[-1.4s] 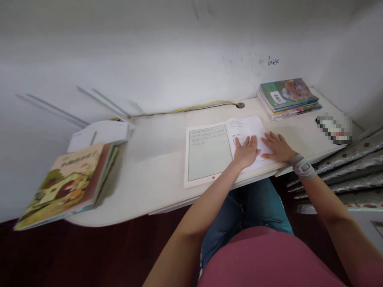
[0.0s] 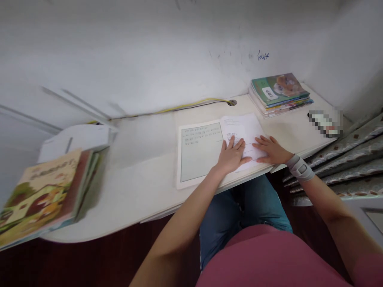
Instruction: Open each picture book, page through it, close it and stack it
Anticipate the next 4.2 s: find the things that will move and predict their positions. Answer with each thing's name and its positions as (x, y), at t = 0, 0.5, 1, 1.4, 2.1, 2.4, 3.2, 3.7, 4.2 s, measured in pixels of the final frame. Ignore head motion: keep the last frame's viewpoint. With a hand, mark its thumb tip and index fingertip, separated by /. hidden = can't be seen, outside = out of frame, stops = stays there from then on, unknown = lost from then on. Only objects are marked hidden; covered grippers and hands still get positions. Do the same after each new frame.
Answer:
orange illustrated Chinese workbook: (223, 149) (227, 146) (223, 153) (227, 147) (231, 147) (232, 147) (228, 151) (224, 147) (238, 146)
clear plastic book cover: hidden hidden (223, 154) (227, 149) (230, 149) (232, 149) (229, 151) stops
left hand: (251, 157)/(246, 142) (251, 152)/(247, 138) (197, 165)/(184, 154) (192, 167)/(180, 158) (191, 168)/(185, 161) (191, 168)/(185, 161) (180, 166)/(181, 165) (203, 135)/(227, 136) (213, 167)/(203, 155)
right hand: (256, 161)/(252, 145) (255, 155)/(253, 143) (233, 161)/(232, 146) (237, 158)/(237, 144) (241, 157)/(240, 144) (243, 157)/(242, 144) (227, 183)/(230, 156) (231, 165)/(230, 153) (283, 152)/(282, 144)

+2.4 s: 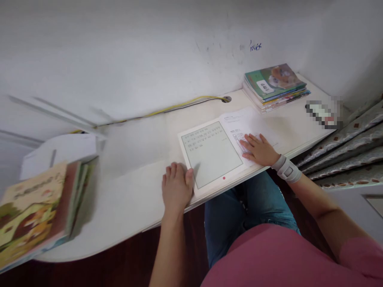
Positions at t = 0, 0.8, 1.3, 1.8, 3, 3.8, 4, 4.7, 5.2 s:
orange illustrated Chinese workbook: (231, 146) (227, 150) (223, 147) (237, 145) (248, 142) (236, 145) (236, 144) (238, 145) (235, 144)
clear plastic book cover: (231, 147) (228, 150) (228, 150) (229, 152) (218, 155) (225, 150) stops
left hand: (190, 171)/(182, 164) (177, 170)/(178, 169) (198, 137)/(225, 136) (213, 168)/(201, 157) (211, 171)/(201, 163) (214, 161)/(201, 154) (214, 162)/(204, 153) (218, 164)/(203, 154) (218, 164)/(206, 154)
right hand: (243, 155)/(240, 142) (228, 183)/(229, 156) (231, 165)/(229, 152) (283, 147)/(282, 140) (250, 164)/(239, 161) (235, 169)/(225, 168) (234, 178)/(224, 171) (202, 133)/(204, 126) (198, 125)/(197, 119)

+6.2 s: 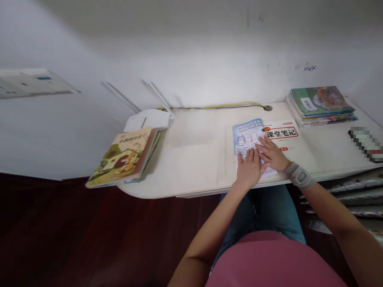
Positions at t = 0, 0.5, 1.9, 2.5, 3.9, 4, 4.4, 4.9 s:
left hand: (266, 162)/(257, 150) (261, 162)/(254, 151) (264, 163)/(258, 153) (211, 153)/(210, 159) (240, 144)/(230, 132) (240, 141)/(231, 133) (243, 124)/(241, 128) (234, 127)/(233, 128)
right hand: (259, 154)/(253, 145) (261, 151)/(257, 140) (260, 153)/(257, 146) (250, 186)/(253, 164) (292, 140)/(296, 135) (293, 140)/(299, 132) (291, 131)/(291, 134) (283, 125)/(282, 124)

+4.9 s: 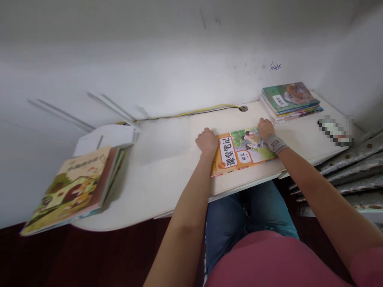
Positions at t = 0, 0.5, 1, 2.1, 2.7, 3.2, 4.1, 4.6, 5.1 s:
left hand: (210, 133)/(210, 134) (240, 135)/(231, 130) (246, 142)/(238, 132) (244, 145)/(238, 135) (218, 141)/(214, 137) (207, 138)/(204, 133) (213, 135)/(210, 139) (211, 136)/(209, 145) (226, 137)/(229, 130)
right hand: (260, 124)/(260, 123) (260, 124)/(259, 123) (236, 130)/(234, 128) (234, 139)/(232, 134) (248, 135)/(245, 133) (250, 132)/(247, 132) (257, 121)/(263, 127) (256, 122)/(264, 131) (257, 125)/(262, 129)

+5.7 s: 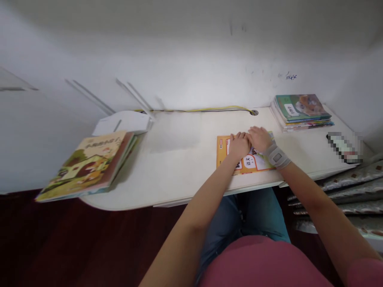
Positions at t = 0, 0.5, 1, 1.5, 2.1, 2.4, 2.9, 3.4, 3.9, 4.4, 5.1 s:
orange illustrated Chinese workbook: (246, 153) (249, 154) (249, 155) (249, 155) (264, 122) (305, 100) (300, 103) (302, 104) stops
clear plastic book cover: (246, 153) (249, 154) (249, 155) (249, 155) (264, 122) (305, 100) (300, 103) (302, 104) stops
clear plastic book cover: hidden hidden hidden hidden hidden hidden hidden hidden (175, 131) (174, 132) (231, 128)
left hand: (249, 141)/(250, 137) (227, 140)/(226, 135) (230, 132)/(225, 137) (227, 161)/(226, 158) (237, 135)/(238, 130) (287, 105)/(286, 101) (288, 106)/(291, 103) (279, 107)/(281, 99) (191, 143)/(186, 138) (178, 144)/(181, 146) (221, 137)/(223, 144)
right hand: (249, 133)/(249, 133) (261, 139)/(263, 131) (260, 139)/(263, 131) (259, 139)/(261, 131) (270, 140)/(268, 138) (270, 140)/(267, 136) (269, 139)/(266, 136) (270, 139)/(266, 134) (271, 141)/(268, 137) (272, 142)/(270, 137) (248, 150)/(257, 132)

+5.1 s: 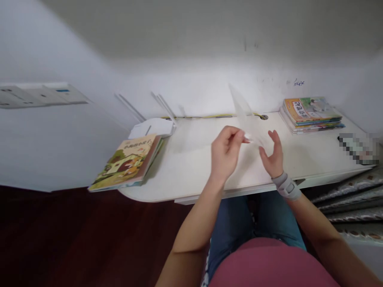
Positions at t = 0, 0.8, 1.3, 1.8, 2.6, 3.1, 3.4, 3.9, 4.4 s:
clear plastic book cover: (250, 124) (249, 160) (252, 154) stops
yellow picture book with a house on the cover: (124, 162) (124, 162) (124, 162) (122, 162) (255, 144) (235, 149) (255, 147) (246, 150) (230, 149)
left hand: (242, 131)/(242, 138) (221, 169)/(220, 171) (212, 164)/(210, 157) (149, 162)/(143, 154) (240, 143)/(240, 138) (221, 147)/(220, 138) (242, 145)/(244, 145) (232, 148)/(233, 151) (214, 149)/(216, 153)
right hand: (261, 148)/(269, 130) (273, 166)/(270, 155) (280, 157)/(278, 148) (277, 162)/(276, 154) stops

